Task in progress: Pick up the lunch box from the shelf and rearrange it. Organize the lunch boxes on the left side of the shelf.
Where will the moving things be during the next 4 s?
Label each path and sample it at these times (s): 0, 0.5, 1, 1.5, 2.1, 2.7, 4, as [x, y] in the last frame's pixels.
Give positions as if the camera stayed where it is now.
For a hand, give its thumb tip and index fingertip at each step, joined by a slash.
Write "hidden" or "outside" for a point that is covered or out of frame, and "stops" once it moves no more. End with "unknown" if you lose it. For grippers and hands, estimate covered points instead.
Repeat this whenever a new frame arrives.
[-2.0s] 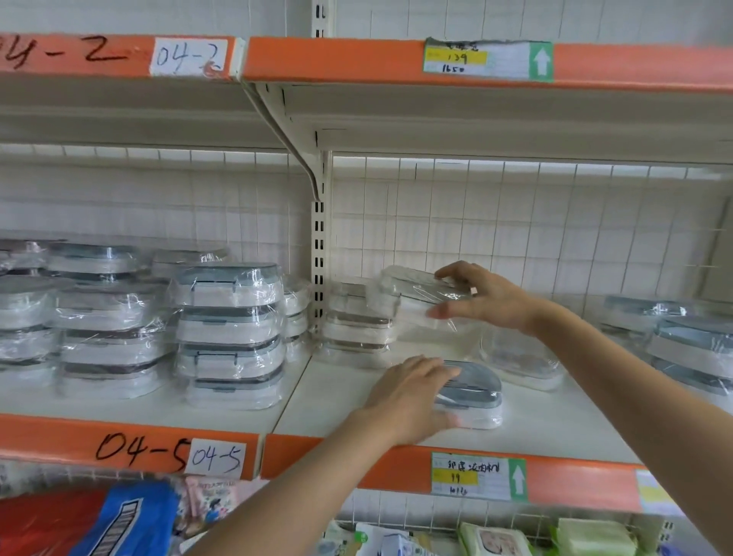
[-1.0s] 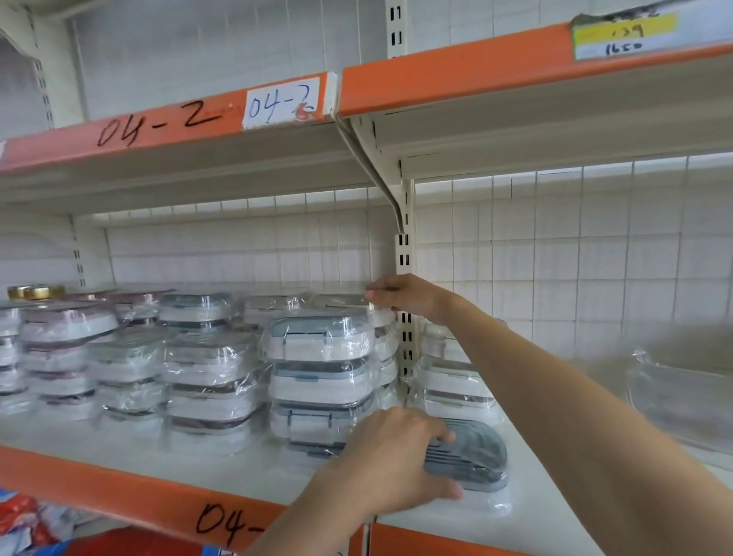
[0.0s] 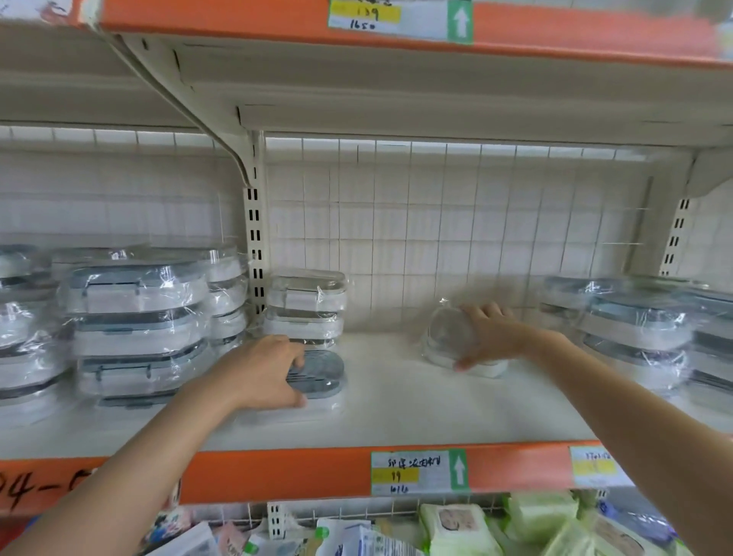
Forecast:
grey-lidded lunch box: [464, 340] [421, 389] [419, 385] [351, 354] [166, 386] outside outside
green-lidded lunch box: hidden hidden [469, 347] [424, 311] [300, 310] [275, 339] [242, 359]
left hand: [308, 398]/[306, 366] [426, 407]/[402, 339] [419, 417]/[403, 347] [351, 398]/[333, 301] [172, 441]/[159, 313] outside outside/[8, 242]
right hand: [451, 368]/[459, 310] [435, 340]/[433, 328] [462, 357]/[472, 337] [422, 351]/[427, 276] [310, 347]/[311, 267] [285, 357]/[295, 288] [269, 375]/[269, 320]

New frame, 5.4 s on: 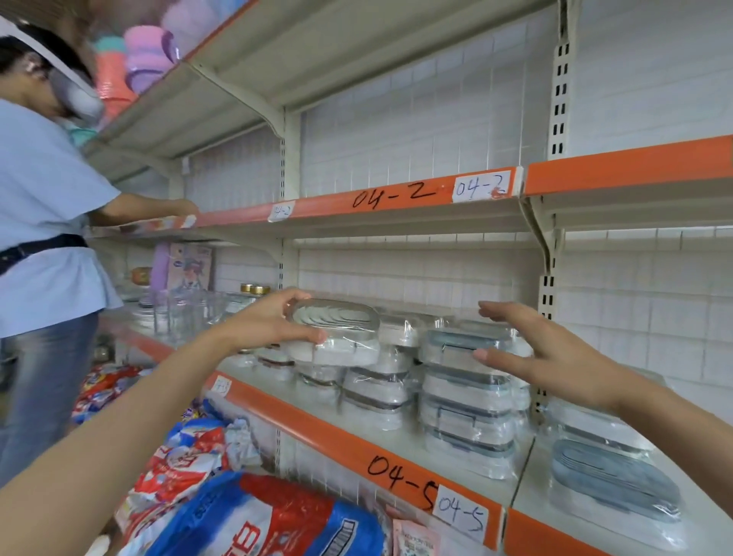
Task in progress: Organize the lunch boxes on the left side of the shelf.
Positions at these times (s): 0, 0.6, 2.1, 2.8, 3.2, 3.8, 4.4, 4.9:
grey-lidded lunch box: [395, 328] [395, 328] [387, 329] [377, 322] stops
green-lidded lunch box: [332, 331] [303, 308] [325, 317] stops
left hand: [327, 334]/[319, 297] [327, 299]/[269, 289] [407, 333]/[406, 332] outside outside outside outside outside
right hand: [477, 351]/[470, 296] [566, 412]/[571, 424] [598, 455]/[586, 443] outside outside outside outside outside

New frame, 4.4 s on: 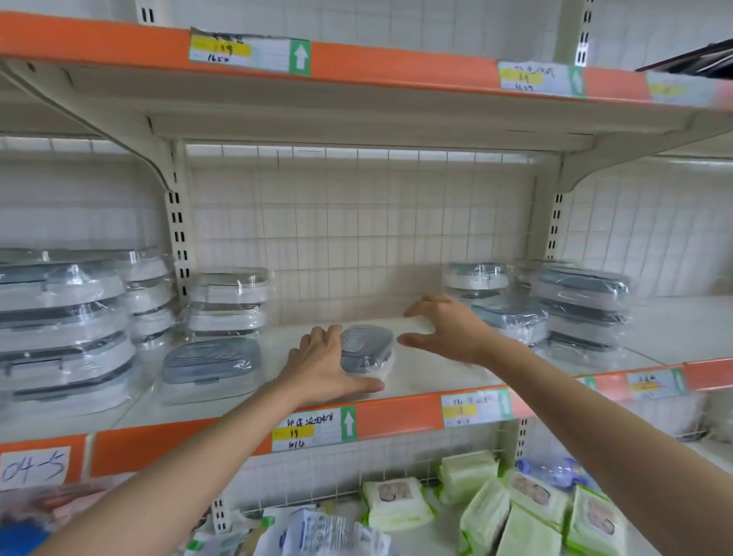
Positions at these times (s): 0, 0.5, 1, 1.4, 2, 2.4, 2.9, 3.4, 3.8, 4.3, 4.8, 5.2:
blue-lidded lunch box: [361, 352] [338, 350] [321, 351] [223, 326] [209, 339] [208, 340] [204, 345] stops
blue-lidded lunch box: [507, 321] [465, 321] [395, 343] [367, 355] [352, 357] [340, 359] [210, 295] [201, 306] stops
blue-lidded lunch box: [496, 346] [496, 346] [496, 346] [496, 346] [496, 346] [496, 346] [496, 346] [496, 346] [486, 355] [403, 342] [365, 339] [355, 345]
blue-lidded lunch box: [476, 277] [476, 277] [476, 277] [476, 277] [476, 277] [476, 277] [476, 277] [476, 277] [476, 277] [476, 277] [469, 277] [424, 314]
left hand: [383, 384]/[342, 326] [363, 371]/[330, 336] [343, 360]/[313, 325] [237, 339]/[225, 302] [199, 352]/[220, 311] [193, 353]/[216, 310] [144, 297]/[168, 260] [251, 307]/[259, 305] [412, 350]/[409, 340] [408, 358]/[389, 332] [365, 352]/[353, 320] [354, 360]/[346, 328]
right hand: [394, 335]/[400, 310] [440, 335]/[444, 303] [394, 361]/[376, 327] [353, 370]/[348, 323] [318, 374]/[322, 332] [339, 386]/[324, 330] [208, 310]/[237, 274] [322, 324]/[322, 300] [493, 333]/[487, 333] [467, 303]/[454, 280] [458, 295]/[464, 262] [427, 354]/[424, 316]

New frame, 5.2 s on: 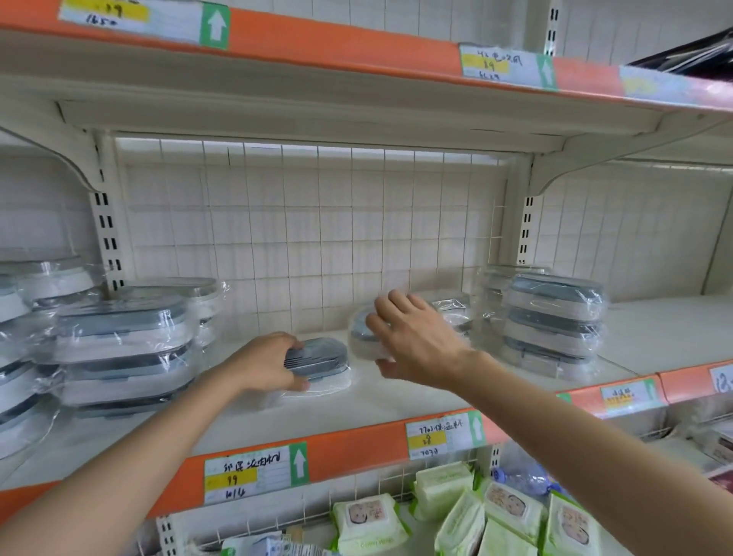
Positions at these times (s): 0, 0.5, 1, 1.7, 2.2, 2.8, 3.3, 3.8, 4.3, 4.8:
blue-lidded lunch box: [310, 367] [278, 390] [246, 415] [271, 349] [249, 343] stops
blue-lidded lunch box: [387, 330] [394, 371] [277, 356] [275, 319] [262, 314] stops
pair of green-lidded lunch boxes: [449, 318] [449, 318] [449, 318] [430, 324] [416, 339] [381, 355] [291, 366] [262, 380] [256, 371] [256, 371]
blue-lidded lunch box: [554, 297] [554, 297] [554, 297] [554, 297] [554, 297] [554, 297] [554, 297] [554, 297] [554, 297] [536, 300]
blue-lidded lunch box: [552, 330] [552, 330] [552, 330] [552, 330] [552, 330] [552, 330] [552, 330] [552, 330] [552, 330] [533, 332]
blue-lidded lunch box: [550, 361] [550, 361] [550, 361] [550, 361] [550, 361] [550, 361] [550, 361] [550, 361] [550, 361] [533, 359]
left hand: [310, 382]/[304, 345] [273, 407]/[285, 355] [272, 373]/[253, 298] [275, 349]/[287, 303] [349, 340]/[328, 294] [371, 342]/[364, 314] [299, 372]/[294, 323] [335, 364]/[333, 317] [473, 367]/[468, 341] [473, 366]/[465, 344]
right hand: [391, 374]/[387, 333] [382, 402]/[372, 342] [268, 381]/[278, 335] [425, 335]/[432, 289] [413, 327]/[403, 299] [414, 361]/[415, 340] [338, 383]/[335, 369] [380, 357]/[377, 333] [549, 295]/[565, 253] [539, 335]/[552, 282]

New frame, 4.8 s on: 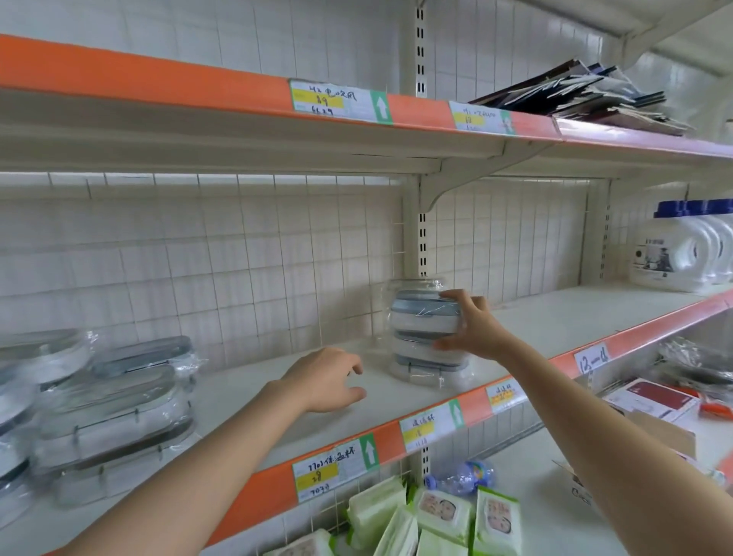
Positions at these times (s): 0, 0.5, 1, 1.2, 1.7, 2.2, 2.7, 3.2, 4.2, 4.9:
blue-lidded lunch box: [426, 313] [384, 323] [389, 317] [391, 319] [385, 295] [296, 310] [207, 297] [127, 313] stops
blue-lidded lunch box: [428, 343] [388, 359] [387, 354] [391, 356] [339, 346] [152, 329] [134, 344] stops
blue-lidded lunch box: [429, 369] [391, 389] [388, 378] [388, 378] [388, 378] [388, 378] [388, 378] [388, 378] [388, 378] [336, 387]
left hand: [368, 387]/[363, 365] [373, 361]/[338, 327] [391, 363]/[359, 331] [393, 364]/[355, 321] [346, 354]/[322, 337] [163, 332]/[130, 322] [110, 349]/[114, 320] [26, 342]/[12, 350] [66, 397]/[49, 356] [314, 406]/[305, 367]
right hand: [430, 346]/[439, 294] [391, 342]/[394, 305] [387, 333]/[404, 303] [386, 336]/[407, 301] [378, 315]/[414, 277] [288, 330]/[324, 294] [201, 317]/[239, 284] [122, 327]/[155, 279] [194, 344]/[218, 308] [341, 397]/[343, 362]

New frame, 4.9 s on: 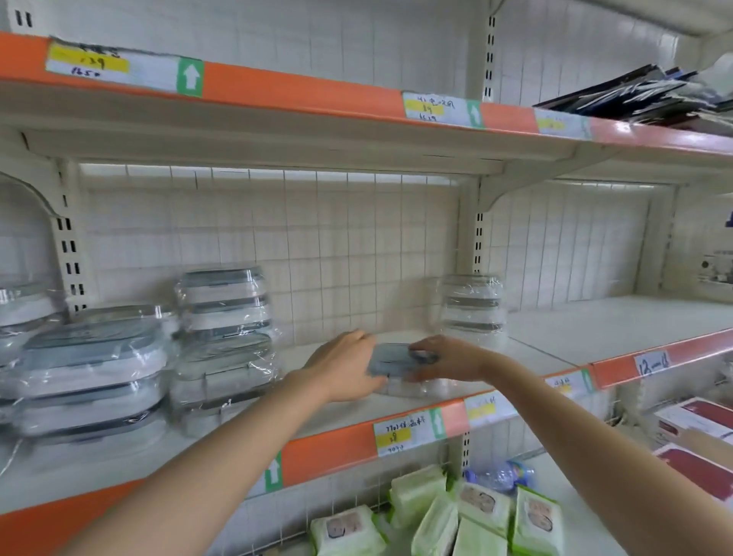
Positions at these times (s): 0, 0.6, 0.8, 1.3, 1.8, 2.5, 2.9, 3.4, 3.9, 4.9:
blue-lidded lunch box: [401, 367] [403, 353] [404, 353] [406, 353] [368, 378] [359, 360] [258, 303] [93, 323] [71, 328] [86, 324]
green-lidded lunch box: [471, 288] [471, 288] [473, 288] [457, 307] [420, 323] [408, 328] [348, 300] [223, 278] [129, 255] [123, 283]
stack of green-lidded lunch boxes: [472, 323] [472, 323] [471, 321] [460, 333] [424, 353] [427, 363] [405, 339] stops
left hand: [390, 377]/[379, 345] [429, 369]/[401, 352] [431, 369]/[401, 348] [431, 369]/[405, 347] [395, 396]/[373, 360] [375, 393]/[367, 334] [266, 324]/[260, 271] [106, 340]/[116, 287] [74, 361]/[96, 282] [88, 338]/[106, 279]
right hand: [410, 374]/[408, 345] [468, 303]/[488, 268] [469, 314]/[500, 276] [453, 322]/[484, 301] [417, 344]/[445, 311] [398, 351]/[410, 318] [330, 313]/[360, 285] [214, 292]/[248, 257] [108, 267]/[144, 235] [167, 259]/[153, 247]

